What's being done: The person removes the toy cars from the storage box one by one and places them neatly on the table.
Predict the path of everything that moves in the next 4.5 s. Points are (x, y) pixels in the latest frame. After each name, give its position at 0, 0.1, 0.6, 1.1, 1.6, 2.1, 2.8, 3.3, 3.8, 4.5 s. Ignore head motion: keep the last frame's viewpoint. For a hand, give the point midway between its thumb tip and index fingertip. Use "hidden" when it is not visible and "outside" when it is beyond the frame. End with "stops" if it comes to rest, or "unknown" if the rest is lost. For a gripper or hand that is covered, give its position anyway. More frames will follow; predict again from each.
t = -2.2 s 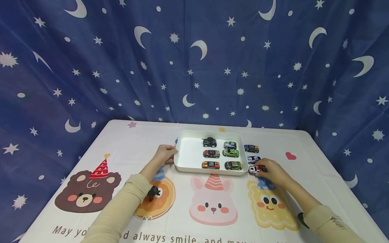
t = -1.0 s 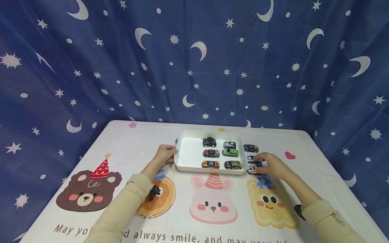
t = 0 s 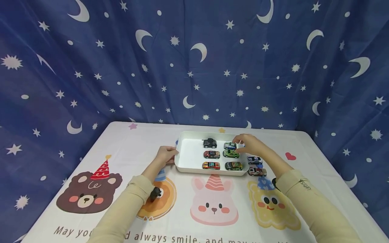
black toy car: (210, 143) (210, 143) (210, 143) (210, 143) (210, 143) (209, 143) (210, 142) (213, 139) (219, 139) (235, 140)
right hand: (233, 147) (231, 147) (222, 142) (213, 141) (210, 142) (209, 143) (210, 141) (213, 140) (219, 141) (234, 142)

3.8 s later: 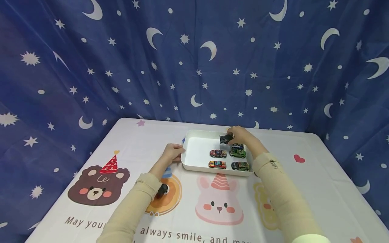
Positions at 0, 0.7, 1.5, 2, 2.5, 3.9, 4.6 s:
black toy car: (226, 138) (242, 140) (259, 143) (271, 147) (277, 151) stops
right hand: (227, 140) (242, 142) (259, 145) (271, 149) (277, 153) (276, 153) (265, 146)

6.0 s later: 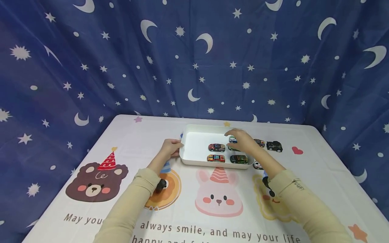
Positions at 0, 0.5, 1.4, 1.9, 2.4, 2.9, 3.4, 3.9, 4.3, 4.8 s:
red toy car: (217, 147) (217, 147) (216, 147) (216, 146) (216, 143) (219, 143) (224, 144) (232, 148) (244, 151) (266, 154)
right hand: (225, 140) (213, 140) (211, 149) (214, 148) (215, 146) (217, 146) (221, 146) (228, 150) (240, 152) (263, 155)

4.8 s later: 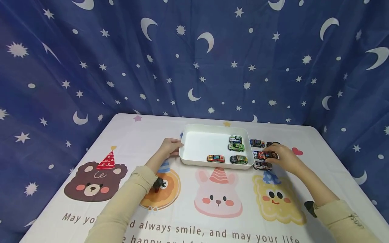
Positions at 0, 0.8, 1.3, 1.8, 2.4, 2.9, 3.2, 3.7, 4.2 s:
red toy car: (266, 155) (277, 156) stops
right hand: (263, 156) (275, 157) (275, 156) (273, 153) (255, 146) (238, 146) (229, 150) (217, 153) (214, 158)

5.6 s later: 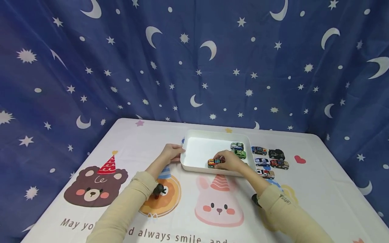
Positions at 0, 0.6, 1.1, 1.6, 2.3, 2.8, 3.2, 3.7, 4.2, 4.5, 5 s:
orange toy car: (216, 162) (219, 158) (228, 157) (248, 160) (268, 164) (283, 169) (286, 172) (285, 174) (286, 174) (286, 174) (289, 175)
right hand: (214, 164) (217, 161) (226, 160) (244, 161) (264, 166) (277, 170) (281, 174) (281, 176) (280, 176) (280, 174) (275, 164)

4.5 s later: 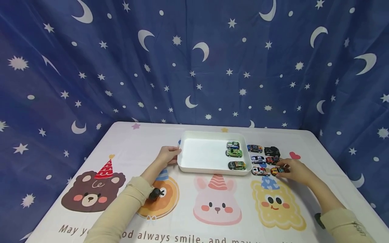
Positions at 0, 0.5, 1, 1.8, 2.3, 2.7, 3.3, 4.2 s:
right hand: (275, 171) (270, 161) (257, 152) (238, 140) (231, 140) (233, 142) (234, 145) (234, 141)

